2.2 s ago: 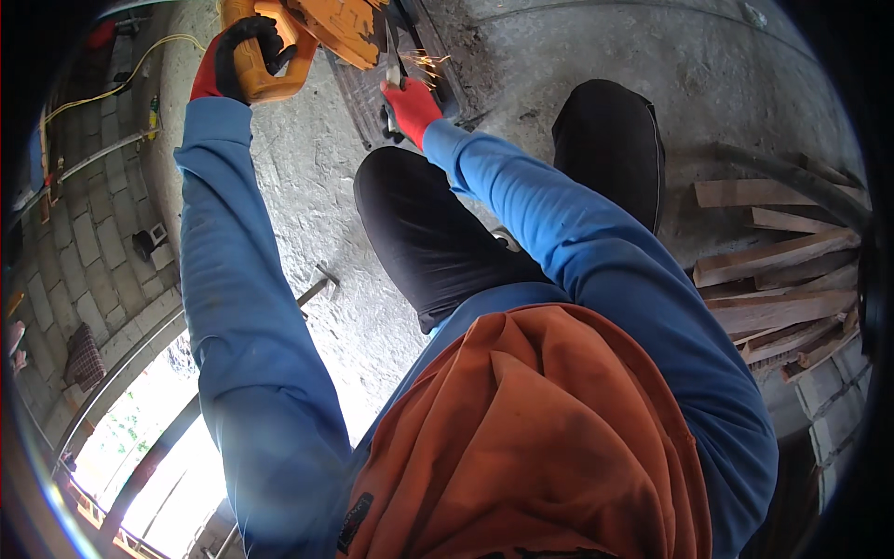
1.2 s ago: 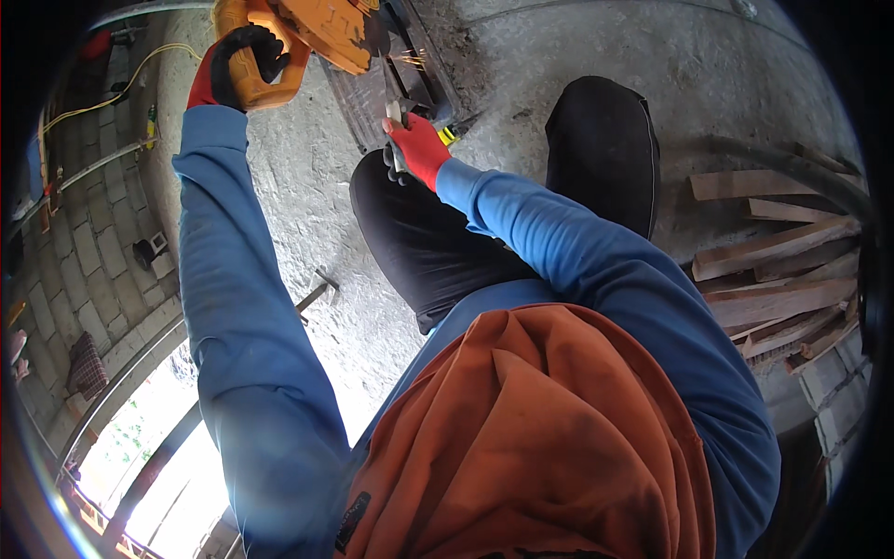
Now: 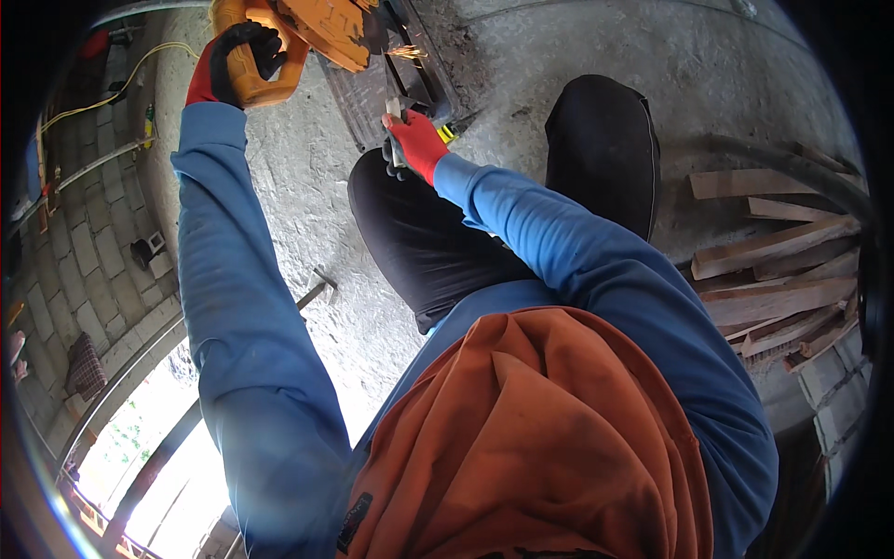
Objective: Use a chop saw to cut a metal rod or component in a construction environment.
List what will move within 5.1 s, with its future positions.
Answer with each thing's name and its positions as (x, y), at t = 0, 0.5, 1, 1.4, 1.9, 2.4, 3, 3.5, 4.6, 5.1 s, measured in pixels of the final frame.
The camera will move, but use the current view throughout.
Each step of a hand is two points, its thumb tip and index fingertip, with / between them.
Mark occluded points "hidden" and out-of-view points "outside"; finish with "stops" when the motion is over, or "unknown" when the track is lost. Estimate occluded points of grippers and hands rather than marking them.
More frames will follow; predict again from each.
knife with pale wooden handle: (393, 103) (390, 84) (391, 85) (396, 94) (399, 96) (395, 113) (389, 75) (394, 100) (391, 99) (386, 103)
right hand: (385, 116)/(387, 133) (376, 99)/(385, 109) (380, 100)/(387, 109) (385, 107)/(390, 119) (387, 111)/(391, 121) (385, 126)/(391, 139) (375, 89)/(384, 97) (383, 113)/(386, 126) (379, 113)/(384, 122) (376, 116)/(381, 129)

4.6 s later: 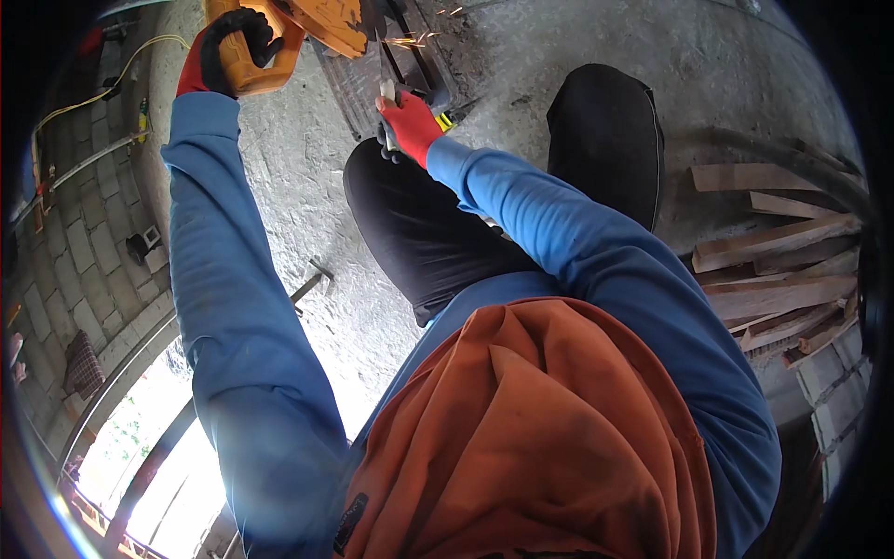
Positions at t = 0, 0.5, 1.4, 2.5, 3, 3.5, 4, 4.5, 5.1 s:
knife with pale wooden handle: (387, 88) (382, 92) (384, 98) (508, 103) (549, 91) (546, 91) (557, 96) (550, 94) (550, 90)
left hand: (238, 16)/(258, 15) (230, 22)/(252, 20) (235, 26)/(250, 20) (253, 5)/(271, 6) stops
right hand: (374, 102)/(379, 111) (371, 106)/(377, 118) (371, 103)/(376, 114) (520, 94)/(487, 109) (595, 141)/(530, 153) (585, 149)/(527, 159) (570, 154)/(547, 153) (572, 151)/(542, 152) (593, 143)/(529, 145)

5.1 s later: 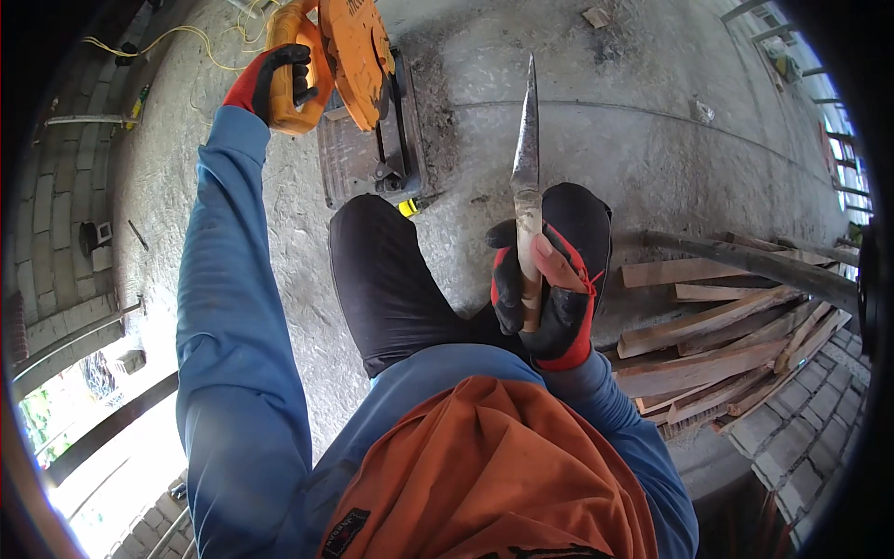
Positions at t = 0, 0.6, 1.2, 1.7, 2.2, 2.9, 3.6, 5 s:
knife with pale wooden handle: (527, 197) (528, 190) (526, 187) (523, 187) (525, 185) (526, 191) (520, 187) (381, 148)
left hand: (300, 48)/(305, 55) (295, 48)/(303, 53) (294, 48)/(304, 53) (296, 49)/(305, 52) (293, 49)/(303, 53) (299, 42)/(310, 46) (294, 51)/(301, 53) (274, 53)/(287, 55)
right hand: (551, 238)/(502, 235) (553, 233)/(510, 238) (521, 236)/(519, 230) (508, 238)/(521, 228) (522, 234)/(522, 229) (548, 231)/(512, 243) (525, 224)/(504, 220) (376, 158)/(376, 161)

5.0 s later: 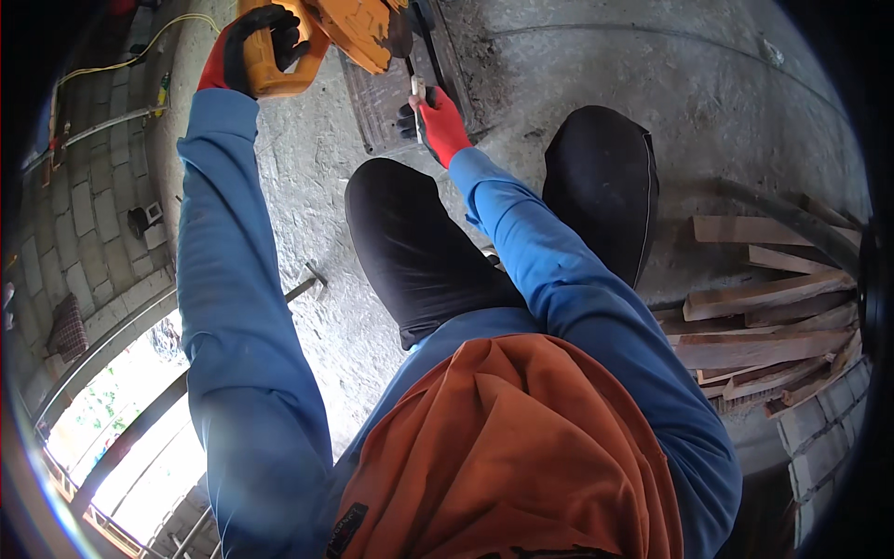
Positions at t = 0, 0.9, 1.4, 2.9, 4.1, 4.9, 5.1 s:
knife with pale wooden handle: (416, 87) (410, 86) (408, 91) (414, 106) (410, 118) (409, 95) (410, 79)
right hand: (412, 98)/(413, 101) (402, 97)/(403, 101) (402, 105)/(405, 108) (408, 121)/(415, 124) (403, 129)/(407, 131) (402, 107)/(406, 110) (402, 91)/(406, 95)

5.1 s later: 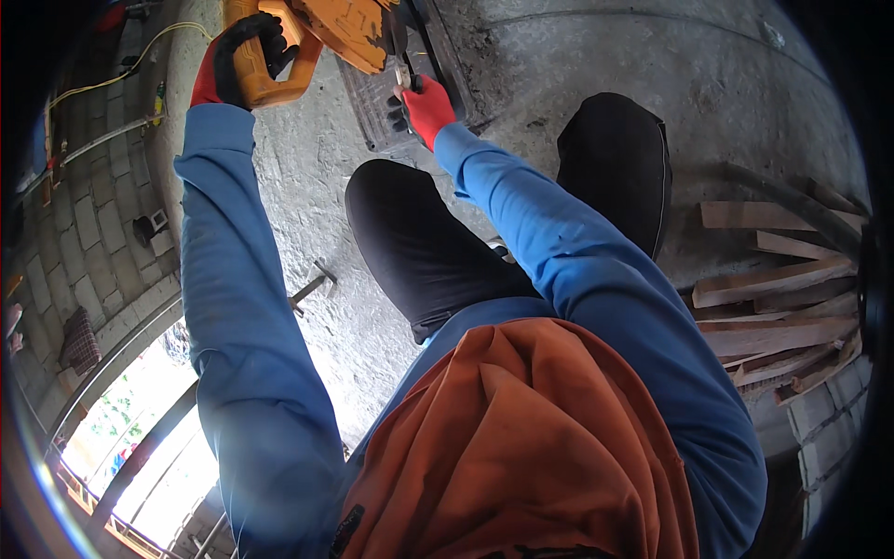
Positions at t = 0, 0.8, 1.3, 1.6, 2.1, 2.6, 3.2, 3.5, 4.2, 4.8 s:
knife with pale wooden handle: (404, 75) (401, 77) (410, 116) (413, 122) (415, 120) (403, 86) (413, 120) (409, 102) (405, 85) (413, 112)
right hand: (396, 89)/(401, 91) (393, 88)/(397, 89) (405, 128)/(406, 131) (407, 136)/(408, 138) (409, 134)/(409, 135) (396, 98)/(400, 100) (407, 135)/(409, 134) (402, 114)/(408, 115) (399, 97)/(403, 98) (408, 125)/(411, 123)

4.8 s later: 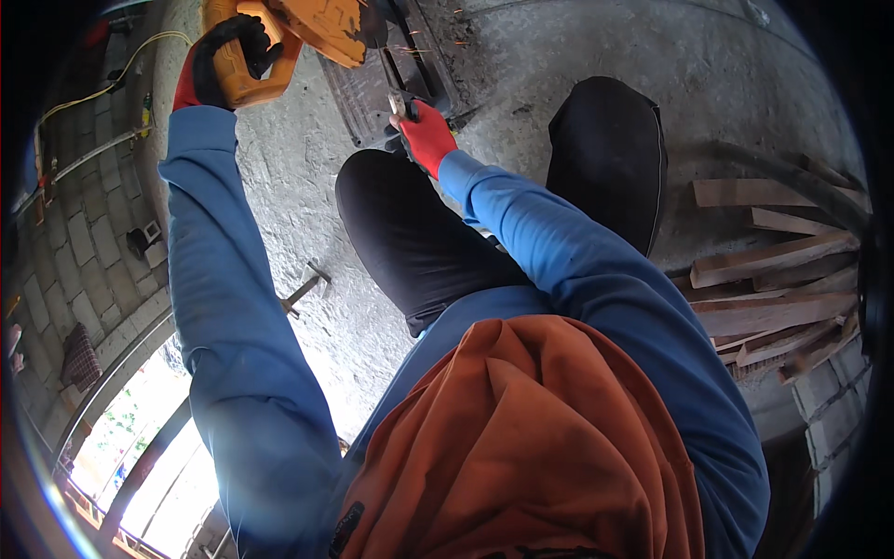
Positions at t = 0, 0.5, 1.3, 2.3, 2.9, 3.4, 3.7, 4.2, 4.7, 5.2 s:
knife with pale wooden handle: (397, 103) (392, 77) (387, 67) (396, 97) (393, 93) (393, 70) (394, 105) (391, 107) (387, 92) (383, 97)
right hand: (392, 117)/(396, 115) (384, 90)/(390, 92) (378, 81)/(385, 80) (389, 109)/(394, 108) (389, 107)/(393, 106) (386, 84)/(391, 85) (388, 119)/(391, 117) (386, 119)/(389, 120) (382, 109)/(386, 106) (377, 108)/(383, 106)

